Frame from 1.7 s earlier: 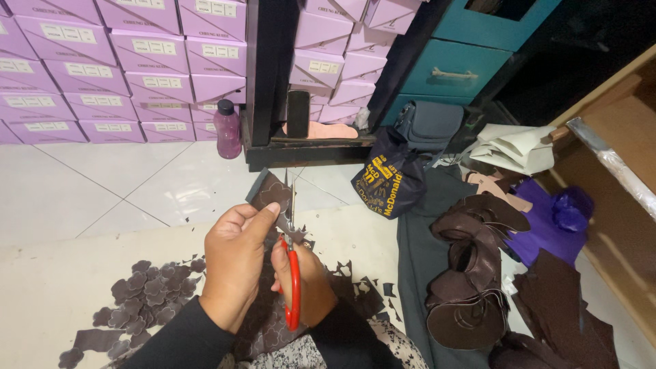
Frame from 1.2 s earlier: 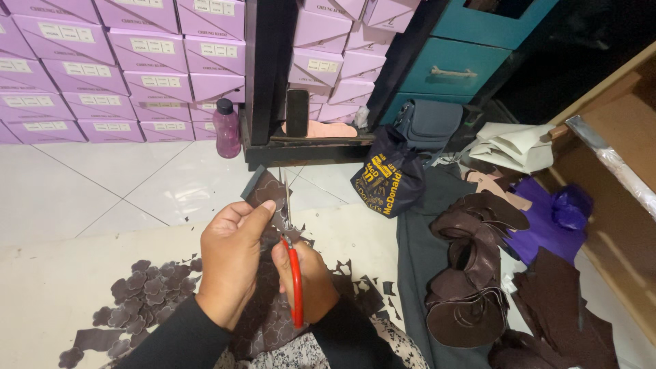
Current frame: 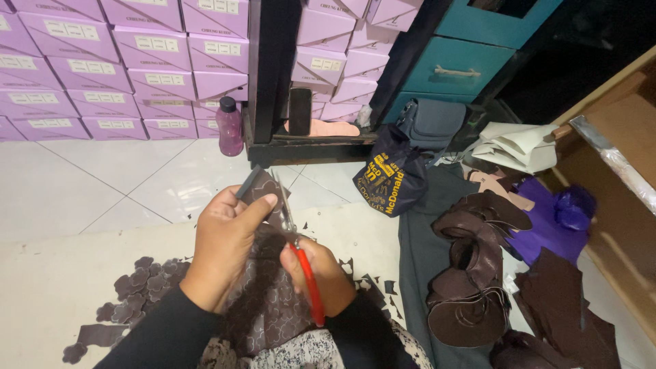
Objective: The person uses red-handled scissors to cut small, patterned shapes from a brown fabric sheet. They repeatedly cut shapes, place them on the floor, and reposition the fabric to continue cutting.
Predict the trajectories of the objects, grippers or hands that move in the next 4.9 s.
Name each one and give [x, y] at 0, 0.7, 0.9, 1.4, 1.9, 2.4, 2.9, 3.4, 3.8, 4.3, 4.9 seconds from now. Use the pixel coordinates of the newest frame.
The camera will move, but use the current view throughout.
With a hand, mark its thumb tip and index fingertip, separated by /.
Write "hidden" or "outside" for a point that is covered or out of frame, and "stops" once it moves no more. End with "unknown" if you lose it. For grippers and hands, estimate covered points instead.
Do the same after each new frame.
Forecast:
red-handled scissors: [295, 244] [304, 246] [304, 246] [309, 242] [307, 242] [306, 243] [306, 245] stops
small brown fabric piece with flower outlines: [262, 193] [268, 199] [268, 202] [279, 207] [280, 205] [277, 207] [275, 208] [268, 206] [267, 204] stops
left hand: [268, 200]/[266, 193] [277, 205]/[277, 197] [278, 207]/[277, 199] [290, 209]/[285, 205] [288, 207]/[285, 204] [285, 207]/[281, 205] [284, 206]/[279, 208] [278, 206]/[273, 209] [279, 210]/[271, 214] [277, 206]/[269, 208] [278, 204]/[272, 209]
right hand: [284, 251]/[281, 261] [290, 244]/[288, 261] [291, 248]/[287, 259] [302, 244]/[295, 262] [294, 240]/[297, 261] [294, 242]/[296, 264] [293, 247]/[294, 268] [295, 249]/[286, 258] [297, 254]/[292, 265] [292, 251]/[298, 272] [290, 252]/[299, 272]

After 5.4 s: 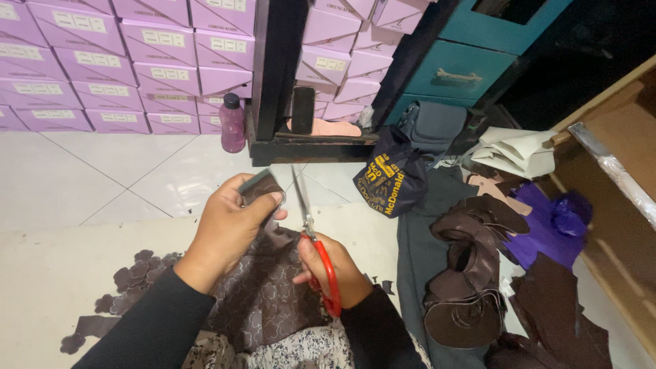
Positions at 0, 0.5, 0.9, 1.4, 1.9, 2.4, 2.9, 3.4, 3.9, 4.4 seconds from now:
small brown fabric piece with flower outlines: [262, 190] [275, 192] [275, 192] [274, 191] [272, 189] [276, 190] [277, 191] [282, 194] stops
left hand: [276, 198]/[275, 191] [284, 201]/[282, 199] [284, 201]/[280, 197] [283, 200]/[279, 197] [277, 197]/[277, 199] [279, 200]/[280, 202] [281, 201]/[284, 196] [287, 203]/[286, 199] [291, 201]/[287, 201] [285, 201]/[289, 199]
right hand: [303, 240]/[296, 255] [290, 244]/[291, 259] [291, 244]/[286, 256] [292, 243]/[296, 265] [293, 247]/[299, 268] [295, 250]/[297, 267] [296, 248]/[297, 265] [299, 246]/[297, 262] [299, 239]/[301, 260] [298, 245]/[300, 264]

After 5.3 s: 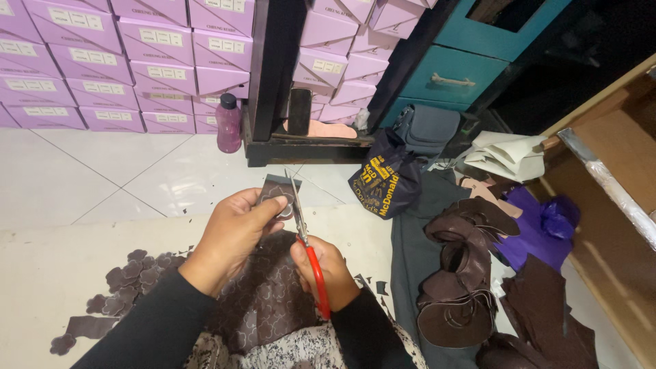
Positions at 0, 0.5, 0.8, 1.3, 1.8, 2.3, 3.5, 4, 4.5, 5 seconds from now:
left hand: [280, 202]/[287, 201] [279, 204]/[284, 208] [276, 200]/[280, 199] [282, 197]/[285, 204] [284, 199]/[282, 210] [281, 200]/[278, 213] [283, 203]/[281, 195] [286, 205]/[278, 207] [284, 202]/[278, 205] [282, 202]/[273, 207]

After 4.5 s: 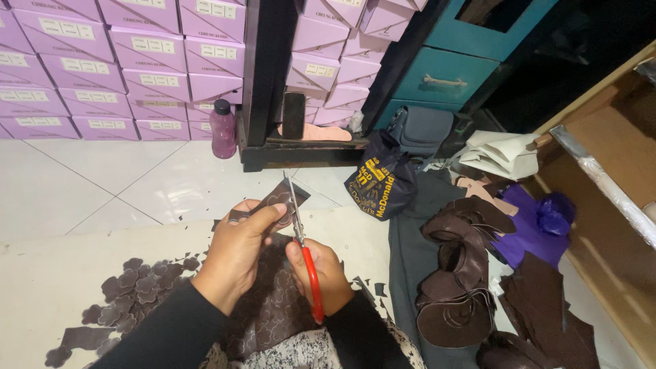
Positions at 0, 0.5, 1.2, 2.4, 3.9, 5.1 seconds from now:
small brown fabric piece with flower outlines: [276, 200] [263, 203] [258, 203] [258, 205] [265, 196] [266, 194]

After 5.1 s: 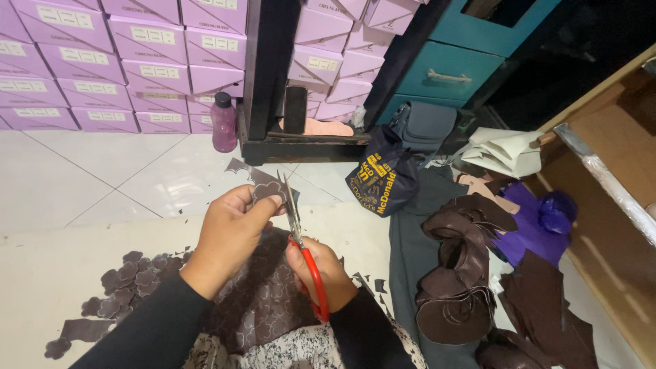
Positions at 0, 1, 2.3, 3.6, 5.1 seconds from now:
left hand: [275, 199]/[281, 202] [281, 201]/[285, 205] [286, 207]/[290, 212] [275, 213]/[279, 214] [272, 213]/[275, 218]

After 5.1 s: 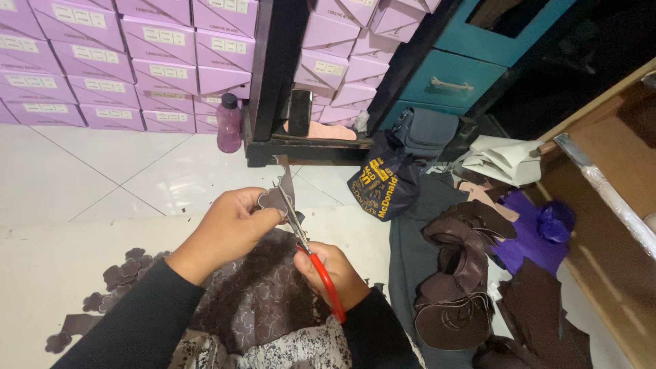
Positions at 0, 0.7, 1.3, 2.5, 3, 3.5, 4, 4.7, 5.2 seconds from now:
small brown fabric piece with flower outlines: [275, 200] [283, 201] [288, 201] [281, 200] [277, 199] [273, 204] [286, 202] stops
left hand: [279, 213]/[280, 219] [285, 208]/[287, 204] [290, 210]/[291, 209] [285, 204]/[286, 211] [281, 205]/[284, 210] [278, 210]/[279, 213] [290, 206]/[295, 207] [286, 208]/[291, 209] [285, 203]/[291, 206]
right hand: [298, 253]/[303, 271] [300, 252]/[298, 266] [302, 250]/[297, 265] [297, 250]/[294, 264] [293, 252]/[300, 271] [290, 256]/[297, 275] [297, 244]/[293, 257] [291, 247]/[289, 262] [297, 246]/[293, 265]

